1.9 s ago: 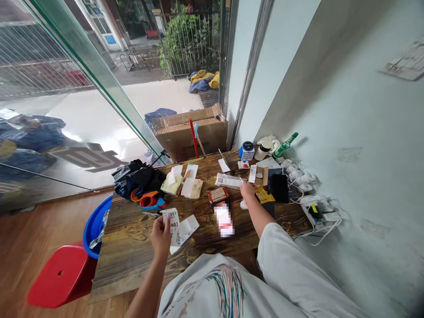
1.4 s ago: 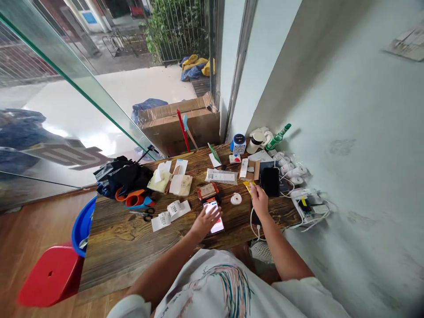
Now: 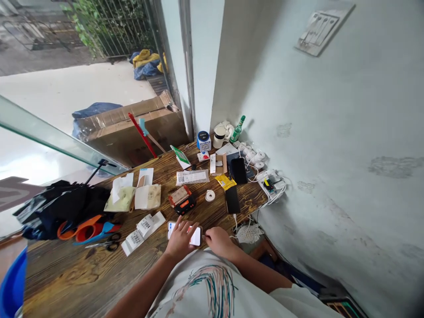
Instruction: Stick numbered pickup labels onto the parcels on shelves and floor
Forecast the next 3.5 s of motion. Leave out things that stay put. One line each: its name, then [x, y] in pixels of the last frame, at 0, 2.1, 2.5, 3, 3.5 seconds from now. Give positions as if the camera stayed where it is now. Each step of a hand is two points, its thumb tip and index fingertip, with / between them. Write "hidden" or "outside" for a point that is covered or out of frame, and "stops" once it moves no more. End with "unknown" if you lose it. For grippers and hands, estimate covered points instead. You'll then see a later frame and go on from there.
smartphone with lit screen: [184, 233] [187, 221] stops
white charging cable: [229, 237] [231, 246] [233, 239] [229, 242] [211, 251]
left hand: [193, 243]/[199, 225] [194, 230]/[204, 226] [199, 226]/[203, 226] [196, 232]/[206, 223] [151, 235]/[133, 226]
right hand: [204, 238]/[205, 242] [259, 223]/[256, 227] [257, 225]/[254, 227] [250, 217]/[250, 215] [224, 220]/[224, 213]

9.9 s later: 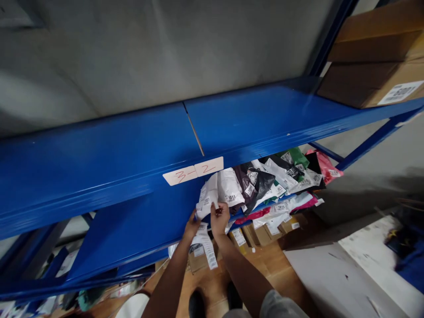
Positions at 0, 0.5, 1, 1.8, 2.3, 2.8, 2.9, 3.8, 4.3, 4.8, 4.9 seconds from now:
strip of numbered labels: [207, 247] [215, 238] [240, 269] [234, 268] [232, 270] [233, 271] [230, 270] [227, 267] stops
small white padded mailer: [207, 197] [209, 202] [209, 202] [200, 204] [202, 204] stops
pickup label 2001: hidden hidden hidden [235, 267] [232, 267] [234, 261] [230, 263] [221, 241] stops
right hand: [210, 206]/[212, 208] [217, 245]/[221, 233] [241, 271]/[239, 269] [237, 267]/[234, 268] [233, 266]/[231, 266] [234, 260]/[233, 257] [230, 262]/[230, 261] [221, 234]/[223, 236] [222, 235]/[225, 239] [228, 252]/[231, 251] [227, 255]/[229, 252]

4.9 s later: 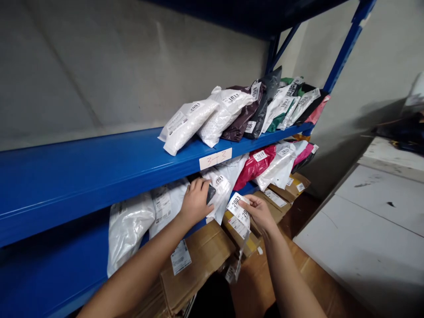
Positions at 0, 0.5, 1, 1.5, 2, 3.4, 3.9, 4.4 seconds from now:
strip of numbered labels: [240, 225] [226, 226] [226, 223] [224, 220] [217, 229] [216, 266] [197, 259] [186, 249]
pickup label 2002: [236, 203] [208, 183] [212, 180] [206, 181] stops
pickup label 2004: hidden hidden hidden hidden [209, 215] [198, 195] [193, 197] [188, 196]
pickup label 2005: hidden hidden hidden hidden [220, 228] [219, 236] [201, 236] [185, 229]
pickup label 2006: hidden hidden hidden hidden hidden [218, 257] [198, 252] [186, 244]
left hand: [210, 198]/[211, 179] [200, 191]/[200, 187] [204, 184]/[207, 186] [207, 187]/[207, 186] [203, 223]/[208, 210] [212, 245]/[213, 249] [189, 242]/[197, 247] [181, 233]/[187, 233]
right hand: [240, 202]/[240, 202] [212, 178]/[211, 179] [212, 181]/[214, 182] [214, 189]/[221, 194] [221, 218]/[227, 228] [201, 191]/[201, 192] [199, 193]/[201, 194] [182, 227]/[183, 221]

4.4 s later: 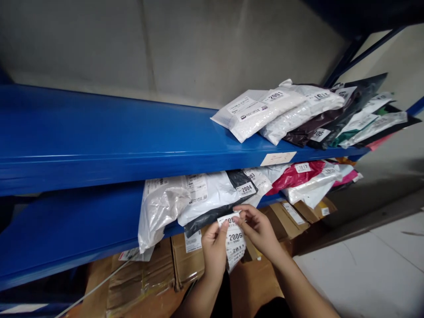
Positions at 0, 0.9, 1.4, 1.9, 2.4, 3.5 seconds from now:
strip of numbered labels: [234, 242] [225, 257] [209, 260] [221, 254] [207, 263] [172, 276]
pickup label 2005: [230, 221] [216, 212] [221, 194] [235, 181] [230, 187] [230, 187]
pickup label 2006: [234, 237] [220, 230] [207, 221] [220, 205] [192, 226] [157, 219]
right hand: [236, 219]/[234, 213] [226, 207]/[223, 209] [221, 191]/[232, 184] [231, 180]/[236, 176] [202, 211]/[201, 205] [156, 218]/[155, 218]

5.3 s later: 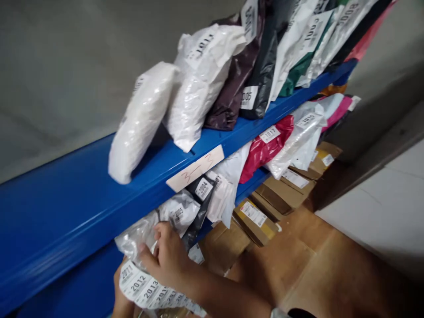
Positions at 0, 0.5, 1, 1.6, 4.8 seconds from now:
translucent grey poly mailer: [138, 237] [144, 244] [144, 244] hidden hidden
left hand: [140, 256]/[134, 260] outside unknown

